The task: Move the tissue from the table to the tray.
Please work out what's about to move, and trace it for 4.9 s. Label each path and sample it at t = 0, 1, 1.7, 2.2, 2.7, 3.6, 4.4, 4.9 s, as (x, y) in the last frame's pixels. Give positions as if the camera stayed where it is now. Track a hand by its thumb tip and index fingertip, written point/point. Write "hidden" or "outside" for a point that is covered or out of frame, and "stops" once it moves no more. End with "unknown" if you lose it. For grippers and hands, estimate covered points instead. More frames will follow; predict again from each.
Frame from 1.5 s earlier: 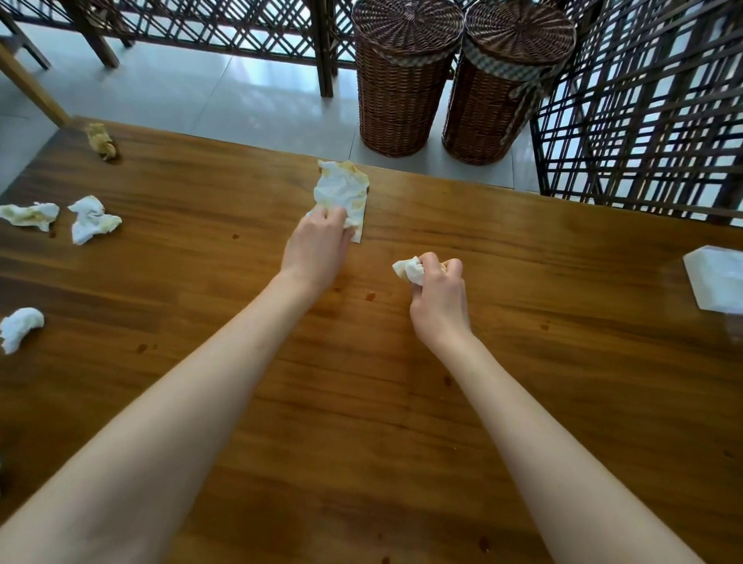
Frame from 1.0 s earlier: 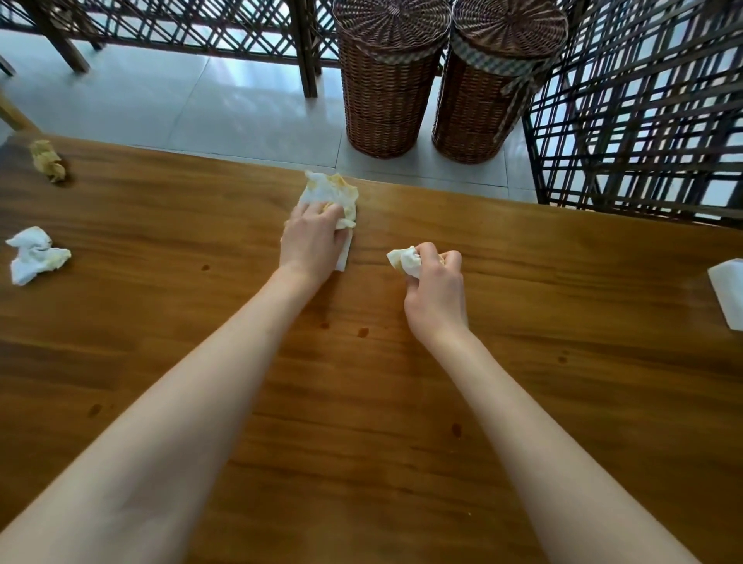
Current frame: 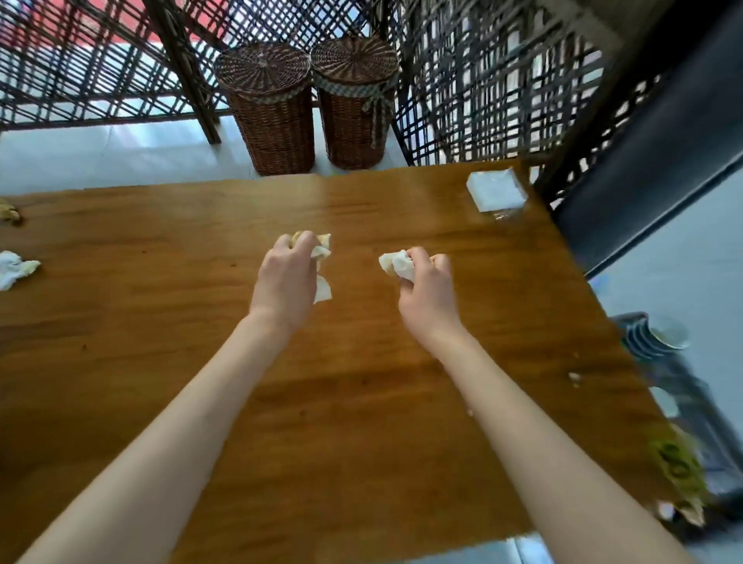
flat stained white tissue: (319, 256) outside (709, 447) (671, 445) (663, 443) stops
wadded stained white tissue: (397, 265) outside outside (727, 479) stops
left hand: (306, 254)/(314, 242) outside outside (731, 467)/(713, 441) outside (654, 493)/(637, 473) (484, 418)/(468, 407) (471, 407)/(460, 406)
right hand: (406, 275)/(400, 253) outside outside outside outside outside/(706, 444) (570, 470)/(566, 464) (571, 453)/(563, 458)

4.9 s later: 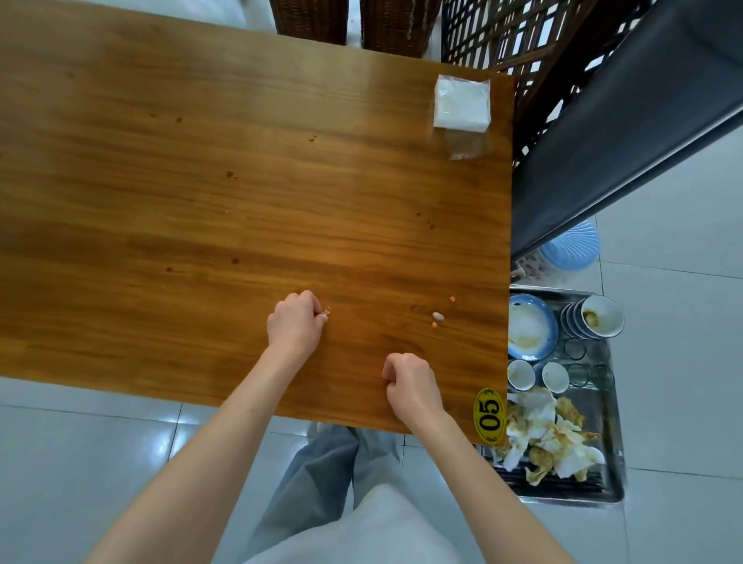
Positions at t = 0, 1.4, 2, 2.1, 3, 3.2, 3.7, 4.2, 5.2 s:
left hand: (323, 308)/(316, 305) (309, 293)/(307, 296) (327, 302)/(324, 298) (327, 302)/(324, 301) (381, 302)/(390, 300) (396, 300)/(407, 299) (439, 316)/(433, 307) (427, 303)/(427, 303) (410, 329)/(412, 331)
right hand: (394, 372)/(383, 373) (418, 350)/(400, 346) (445, 313)/(439, 307) (437, 311)/(441, 302) (476, 304)/(459, 305) (453, 299)/(457, 294) (455, 290)/(453, 294) (464, 293)/(453, 302) (463, 324)/(451, 323)

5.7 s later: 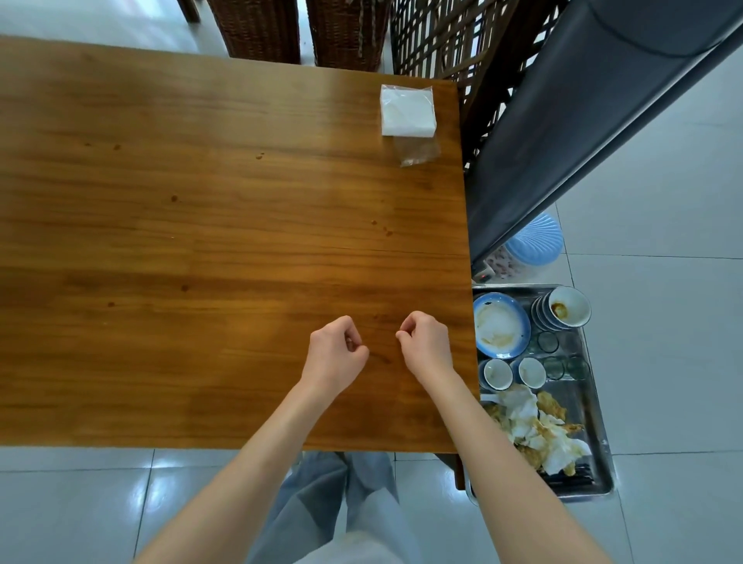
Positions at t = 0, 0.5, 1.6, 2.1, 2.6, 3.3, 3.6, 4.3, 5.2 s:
left hand: (362, 344)/(362, 345) (370, 348)/(369, 350) (555, 467)/(563, 469) (548, 459)/(555, 453) (555, 462)/(554, 441) (575, 502)/(545, 431) (410, 558)/(352, 479) outside outside
right hand: (398, 327)/(398, 328) (406, 345)/(405, 346) (587, 464)/(575, 456) (579, 459)/(570, 439) (581, 463)/(578, 437) (628, 512)/(616, 427) (479, 530)/(464, 409) outside outside

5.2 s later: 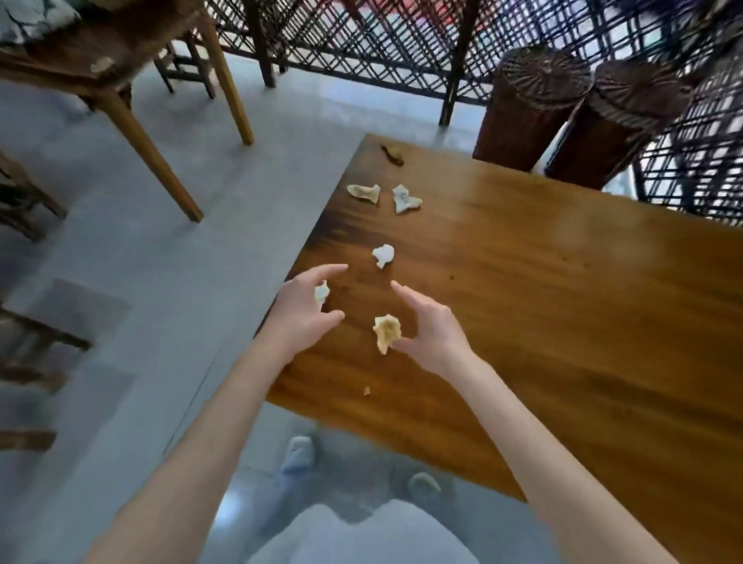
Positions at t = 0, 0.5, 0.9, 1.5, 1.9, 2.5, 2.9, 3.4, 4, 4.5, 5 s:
large white tissue: (322, 293) (322, 293) (322, 293) (322, 293) (322, 293) (317, 285) (324, 292) (333, 256) (343, 234) (375, 190) (379, 174)
elongated stained tissue: (363, 192) (363, 192) (363, 192) (363, 192) (363, 192) (363, 192) (363, 192) (363, 192) (363, 192) (382, 187) (390, 174)
left hand: (349, 309)/(345, 261) (331, 331)/(341, 304) (326, 330)/(335, 307) (314, 337)/(311, 315) (298, 358)/(299, 339) (329, 304)/(328, 282) (320, 298)/(327, 282) (331, 255)/(336, 241) (342, 236)/(346, 219) (373, 195)/(382, 174) (389, 190)/(395, 166)
right hand: (390, 338)/(394, 275) (355, 382)/(366, 346) (367, 389)/(366, 380) (381, 343)/(378, 338) (391, 323)/(390, 324) (369, 339)/(384, 307) (382, 325)/(379, 317) (387, 258)/(383, 247) (385, 252)/(378, 246) (406, 196)/(403, 181) (397, 195)/(402, 188)

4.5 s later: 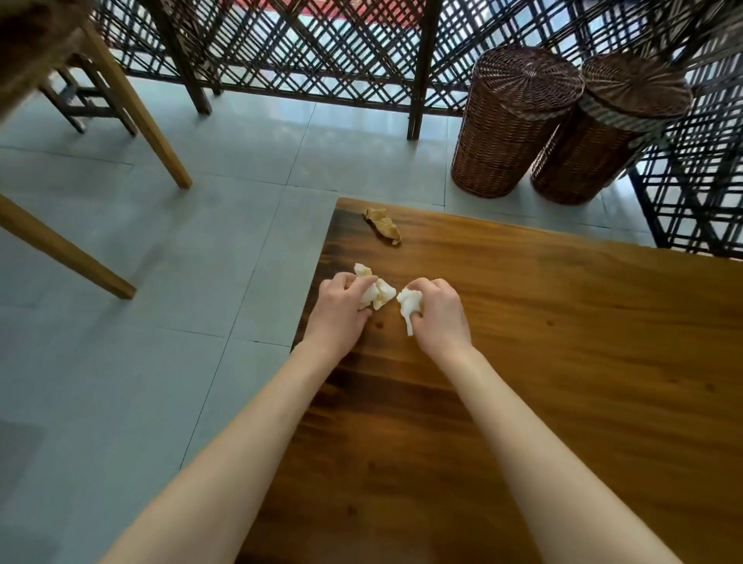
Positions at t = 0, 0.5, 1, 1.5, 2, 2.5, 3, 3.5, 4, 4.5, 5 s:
large white tissue: (367, 295) (368, 263) (383, 271) (396, 224) (394, 234) (385, 292) (371, 315) (372, 331) (474, 463) outside outside
elongated stained tissue: (376, 287) (384, 261) (369, 255) hidden hidden hidden hidden hidden hidden hidden hidden
twisted white tissue: (409, 306) (406, 308) (407, 311) (418, 269) (427, 284) (415, 327) (413, 329) (441, 342) (590, 492) outside hidden
brown soaked tissue: (383, 226) (383, 226) (383, 226) (397, 238) (397, 231) (391, 286) (377, 307) (381, 321) (482, 443) outside outside
left hand: (365, 306)/(374, 271) (386, 290)/(391, 253) (385, 270)/(380, 261) (395, 219)/(388, 208) (391, 232)/(387, 222) (387, 292)/(380, 277) (375, 315)/(366, 301) (376, 331)/(368, 315) (478, 467)/(475, 431) outside outside
right hand: (418, 306)/(409, 281) (402, 301)/(407, 286) (403, 301)/(407, 287) (416, 259)/(420, 251) (424, 274)/(429, 265) (415, 324)/(415, 308) (412, 324)/(419, 318) (442, 339)/(445, 332) (582, 494)/(590, 486) outside unknown

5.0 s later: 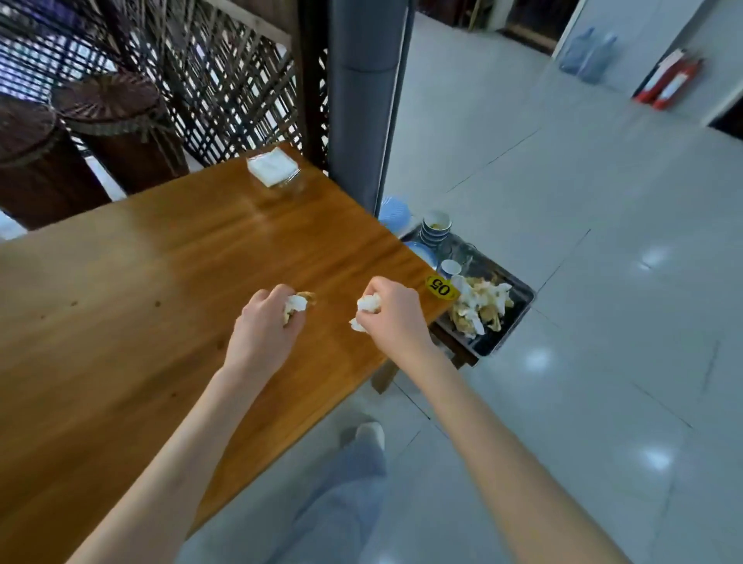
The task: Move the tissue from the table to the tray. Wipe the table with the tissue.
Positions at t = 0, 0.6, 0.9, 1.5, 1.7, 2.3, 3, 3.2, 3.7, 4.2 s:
large white tissue: (296, 305) (457, 217) (499, 227) (488, 273) (489, 280) (496, 290) (496, 290) hidden hidden hidden
twisted white tissue: (367, 307) (506, 214) (535, 212) (510, 259) (506, 263) (517, 240) hidden hidden hidden hidden
brown soaked tissue: (305, 295) (465, 215) (505, 222) hidden hidden hidden hidden hidden hidden hidden
left hand: (300, 306)/(294, 290) (462, 216)/(459, 207) (507, 223)/(501, 219) (502, 270)/(488, 264) (500, 273)/(481, 265) (511, 253)/(490, 243) (449, 213)/(419, 193) (404, 224)/(374, 200) (312, 208)/(280, 178) (266, 169)/(238, 148)
right hand: (357, 309)/(363, 303) (500, 220)/(503, 213) (534, 216)/(532, 213) (508, 261)/(506, 260) (501, 261)/(498, 259) (518, 239)/(508, 234) (469, 196)/(454, 183) (431, 205)/(419, 188) (347, 186)/(341, 163) (293, 165)/(290, 145)

